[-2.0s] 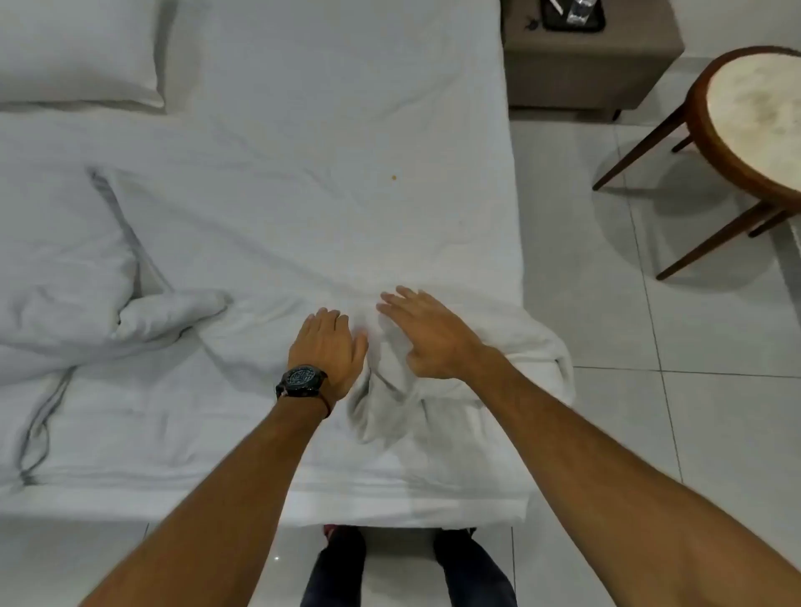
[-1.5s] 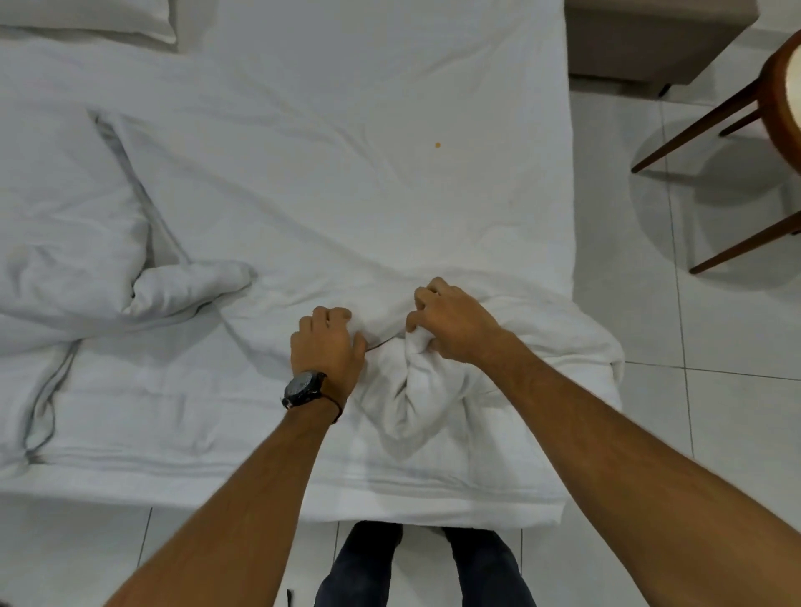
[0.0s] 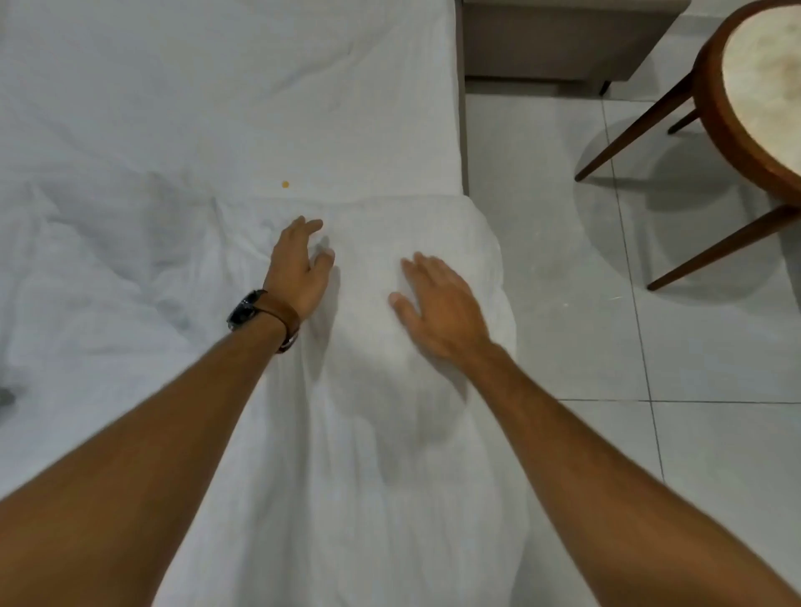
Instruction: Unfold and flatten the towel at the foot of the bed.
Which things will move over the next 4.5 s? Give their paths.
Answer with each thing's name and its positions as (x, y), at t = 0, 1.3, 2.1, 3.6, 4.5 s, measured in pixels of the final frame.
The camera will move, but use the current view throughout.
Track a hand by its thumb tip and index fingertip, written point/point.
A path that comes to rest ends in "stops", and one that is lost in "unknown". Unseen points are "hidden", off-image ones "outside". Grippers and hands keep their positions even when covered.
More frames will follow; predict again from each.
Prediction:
large white towel: (263, 400) (56, 391) (23, 396) outside outside
left hand: (324, 249)/(318, 227) (3, 234)/outside outside outside outside
right hand: (398, 297)/(409, 267) (77, 380)/(126, 340) (16, 385)/(43, 334) outside outside

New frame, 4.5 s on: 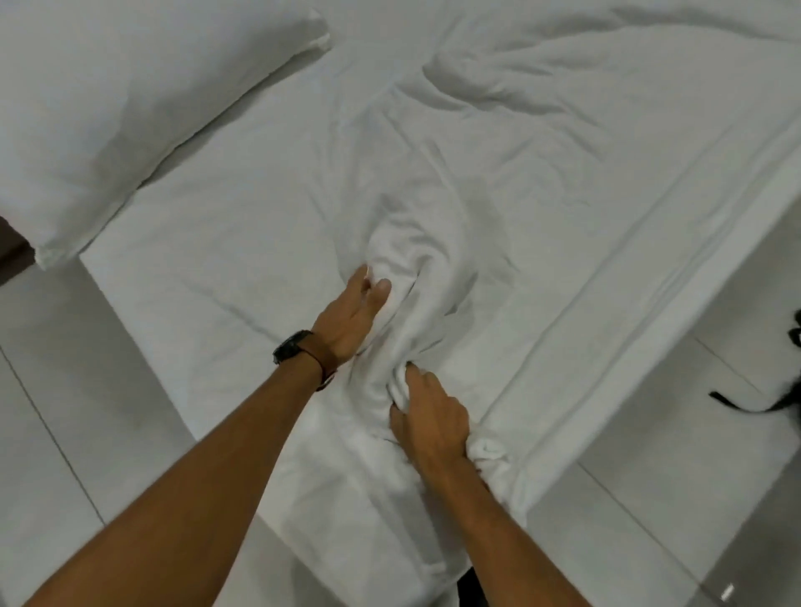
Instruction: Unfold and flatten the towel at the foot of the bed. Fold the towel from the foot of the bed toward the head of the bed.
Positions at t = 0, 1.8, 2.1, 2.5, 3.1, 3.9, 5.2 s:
large white towel: (501, 238) (360, 286) (366, 297) (385, 293) (385, 311) (305, 376) (230, 392)
left hand: (399, 290)/(379, 265) (190, 300)/(172, 269) (180, 306)/(173, 284) (215, 369)/(218, 332) (250, 401)/(256, 347) (188, 393)/(184, 351) (57, 404)/(105, 399)
right hand: (392, 396)/(399, 376) (188, 393)/(219, 372) (338, 470)/(389, 476) (343, 526)/(390, 541) (414, 566)/(406, 580) (315, 598)/(322, 584) outside/(214, 581)

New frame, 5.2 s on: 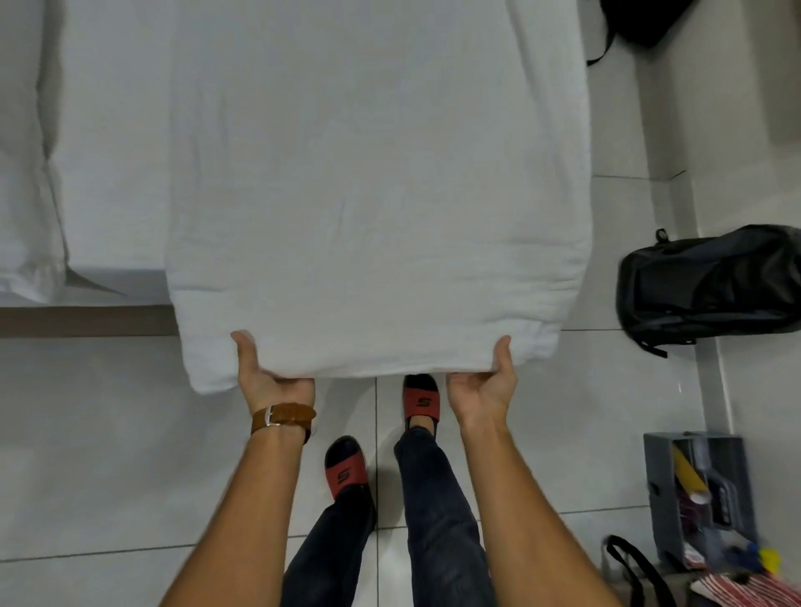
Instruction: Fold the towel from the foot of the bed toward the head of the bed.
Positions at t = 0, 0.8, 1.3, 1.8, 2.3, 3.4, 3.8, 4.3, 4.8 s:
large white towel: (382, 163) outside outside outside outside outside outside (381, 13) (388, 17)
left hand: (246, 322)/(266, 313) outside outside (337, 20)/(302, 3) (299, 104)/(261, 98) (271, 139)/(278, 166) (351, 113)/(324, 78) (270, 108)/(224, 92) (306, 175)/(269, 183)
right hand: (497, 328)/(482, 321) (560, 53)/(559, 63) outside (459, 20)/(471, 5) (461, 117)/(486, 100) (495, 144)/(508, 163) (390, 120)/(402, 88) (489, 101)/(523, 81) (458, 175)/(491, 175)

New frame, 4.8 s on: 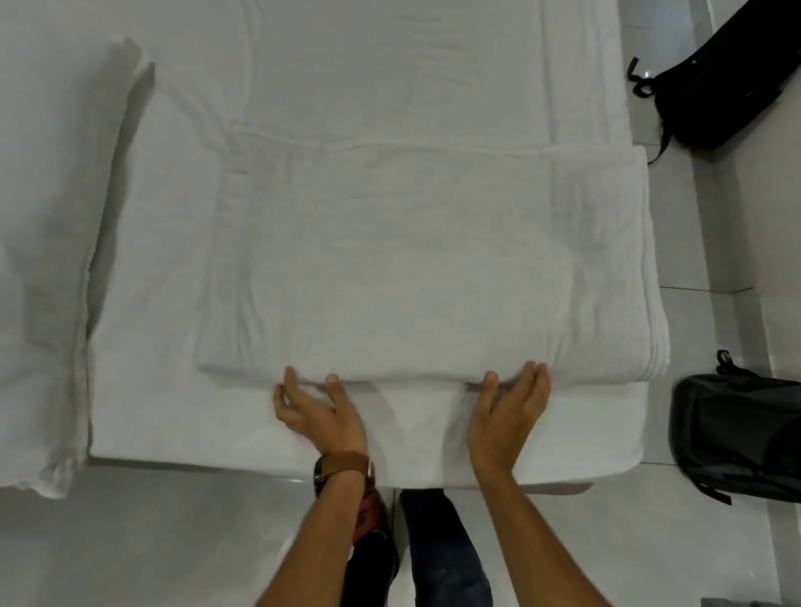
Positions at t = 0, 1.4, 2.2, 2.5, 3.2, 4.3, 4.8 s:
large white towel: (432, 213) (430, 354) (440, 221) (449, 113) (431, 141) (434, 157) (424, 251)
left hand: (333, 371)/(296, 371) (306, 563)/(293, 555) (327, 210)/(323, 215) (340, 44)/(342, 57) (400, 241)/(386, 194) (283, 298)/(332, 251) (199, 523)/(287, 428)
right hand: (496, 374)/(534, 370) (560, 577)/(559, 548) (605, 236)/(601, 241) (593, 70)/(584, 75) (473, 261)/(492, 210) (541, 332)/(517, 279) (582, 531)/(540, 432)

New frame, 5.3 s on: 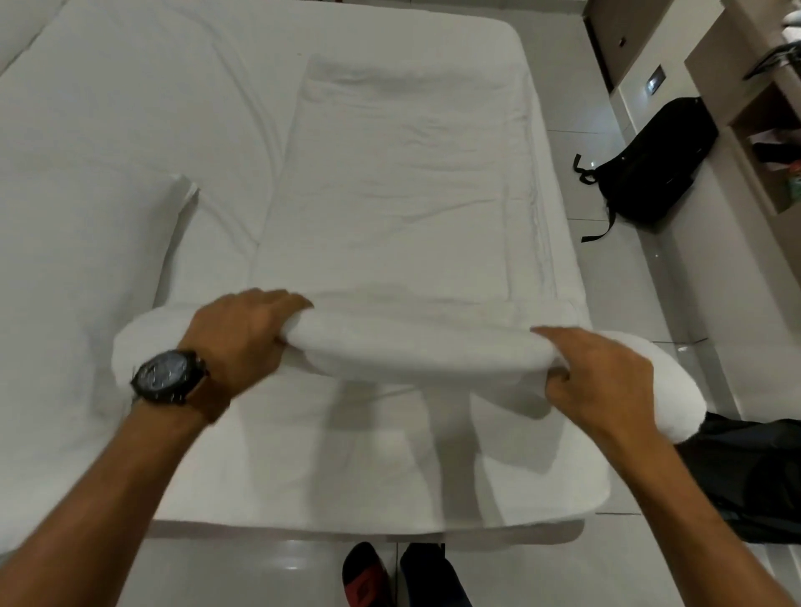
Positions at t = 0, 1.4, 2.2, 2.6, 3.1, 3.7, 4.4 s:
large white towel: (413, 275) (420, 215) (410, 214) (406, 209) (409, 213) (409, 216) (407, 288)
left hand: (279, 346)/(304, 314) (340, 168)/(332, 152) (340, 265)/(322, 241) (348, 294)/(324, 270) (333, 293)/(331, 304) (327, 306)/(342, 256) (296, 423)/(326, 372)
right hand: (559, 369)/(545, 330) (491, 154)/(484, 145) (473, 249)/(488, 231) (452, 287)/(474, 269) (465, 295)/(474, 307) (477, 304)/(466, 255) (509, 424)/(481, 370)

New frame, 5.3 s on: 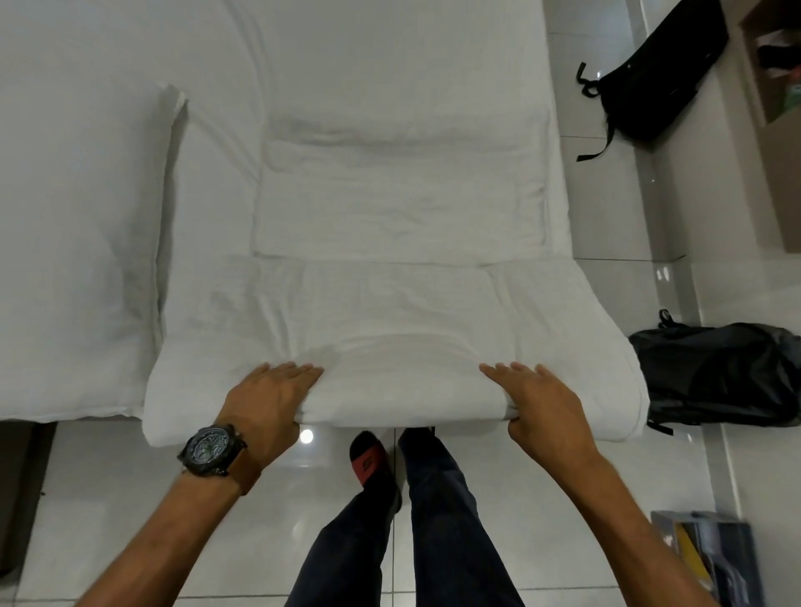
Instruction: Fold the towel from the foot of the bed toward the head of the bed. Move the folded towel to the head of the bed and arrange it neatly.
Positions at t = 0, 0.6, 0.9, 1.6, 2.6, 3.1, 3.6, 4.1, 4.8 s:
large white towel: (400, 300) (415, 192) (410, 188) (416, 180) (417, 177) (424, 197) (415, 190) (299, 194) outside
left hand: (282, 419)/(313, 371) (304, 119)/(307, 112) (313, 84)/(313, 85) (338, 146)/(310, 120) (380, 150)/(357, 126) (427, 121)/(402, 123) (422, 142)/(410, 126) (232, 120)/(227, 113) outside
right hand: (525, 421)/(487, 366) (509, 143)/(495, 109) (478, 99)/(466, 96) (488, 136)/(502, 107) (439, 221)/(449, 248) unknown

